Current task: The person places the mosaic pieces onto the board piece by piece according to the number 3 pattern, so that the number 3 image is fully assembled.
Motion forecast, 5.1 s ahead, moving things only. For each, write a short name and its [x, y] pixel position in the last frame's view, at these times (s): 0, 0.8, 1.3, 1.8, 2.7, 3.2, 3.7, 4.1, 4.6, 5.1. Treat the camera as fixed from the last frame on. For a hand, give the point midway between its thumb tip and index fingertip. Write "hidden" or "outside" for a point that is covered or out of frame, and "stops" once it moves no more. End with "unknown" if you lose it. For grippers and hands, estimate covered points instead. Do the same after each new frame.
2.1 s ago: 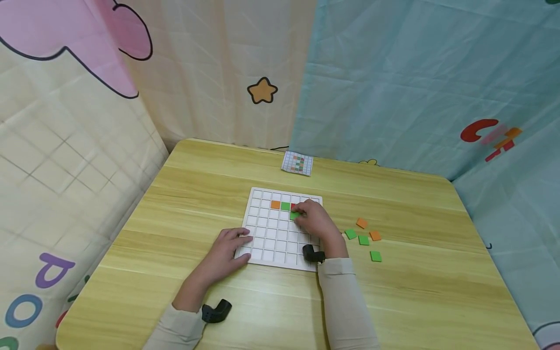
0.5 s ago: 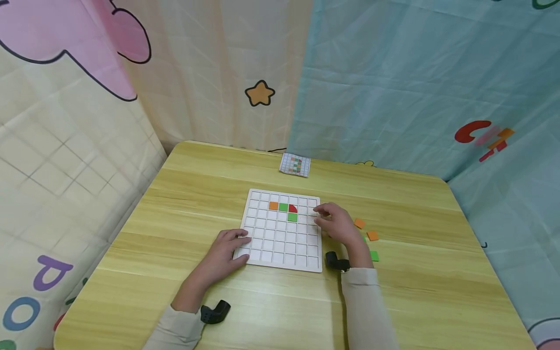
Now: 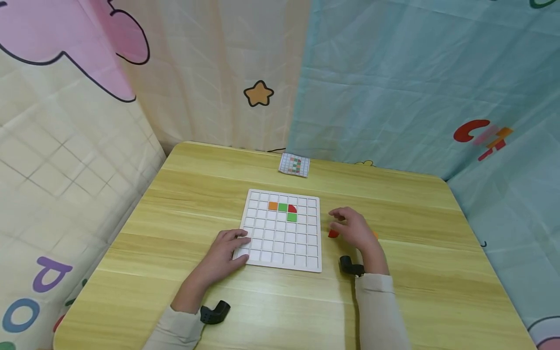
green square tile: [348, 234] [348, 234] [347, 233] [348, 233] [347, 233] [344, 229] [322, 226] [307, 223] [292, 223] [282, 223]
right hand: [329, 220] [346, 228] [349, 231] [348, 234] [346, 235] [343, 230] [320, 227] [305, 225] [289, 223] [280, 224]

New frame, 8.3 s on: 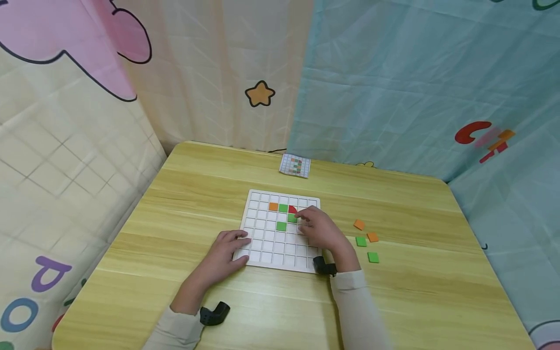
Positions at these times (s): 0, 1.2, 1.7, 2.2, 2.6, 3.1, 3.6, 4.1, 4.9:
orange square tile: [359, 225] [359, 225] [359, 225] [359, 225] [359, 225] [360, 225] [358, 223] [346, 220] [322, 218]
right hand: [295, 224] [351, 217] [358, 222] [357, 225] [359, 225] [359, 225] [358, 223] [345, 219] [319, 217]

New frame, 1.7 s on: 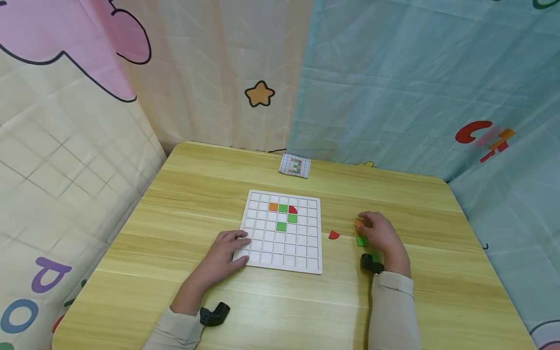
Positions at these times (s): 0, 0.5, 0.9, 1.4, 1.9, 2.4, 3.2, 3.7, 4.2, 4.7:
orange square tile: [359, 225] [359, 225] [360, 225] [360, 225] [358, 223] [346, 220] [322, 218] [306, 221] [297, 222] [292, 226]
right hand: [358, 222] [357, 225] [359, 225] [359, 225] [358, 223] [345, 219] [319, 217] [304, 221] [293, 224] [290, 226]

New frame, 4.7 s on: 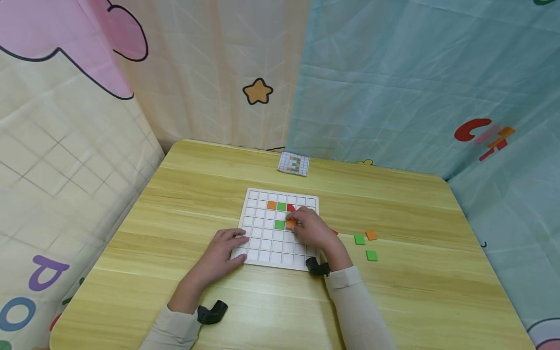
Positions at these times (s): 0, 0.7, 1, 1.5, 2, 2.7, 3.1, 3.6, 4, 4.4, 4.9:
right hand: [288, 225] [287, 226] [287, 226] [290, 225] [306, 224] [352, 226] [369, 231] [372, 236] stops

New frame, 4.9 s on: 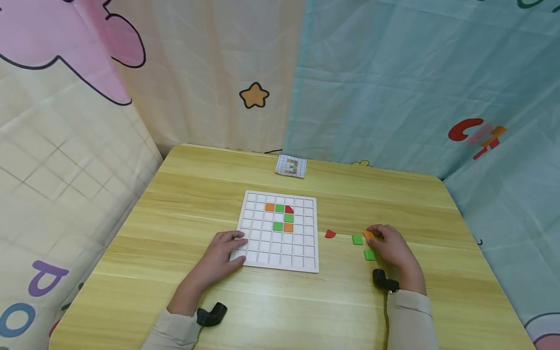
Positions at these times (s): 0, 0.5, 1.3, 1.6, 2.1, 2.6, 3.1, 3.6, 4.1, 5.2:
orange square tile: [368, 234] [368, 235] [369, 235] [369, 235] [368, 234] [367, 232] [353, 229] [328, 227] [299, 228] [266, 241]
right hand: [368, 236] [368, 236] [368, 236] [368, 237] [368, 237] [367, 233] [352, 229] [327, 227] [298, 228] [264, 242]

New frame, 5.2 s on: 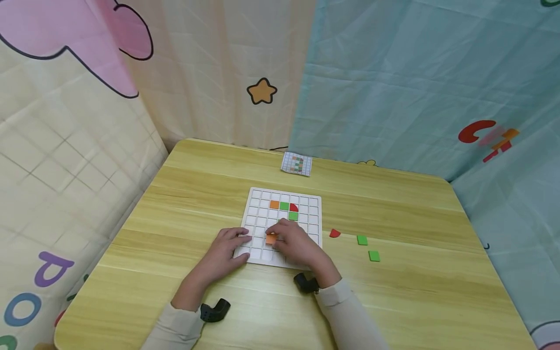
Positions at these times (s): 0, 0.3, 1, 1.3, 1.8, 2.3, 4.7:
right hand: [269, 240] [266, 243] [266, 244] [270, 241] [283, 236] [315, 227] [359, 236]

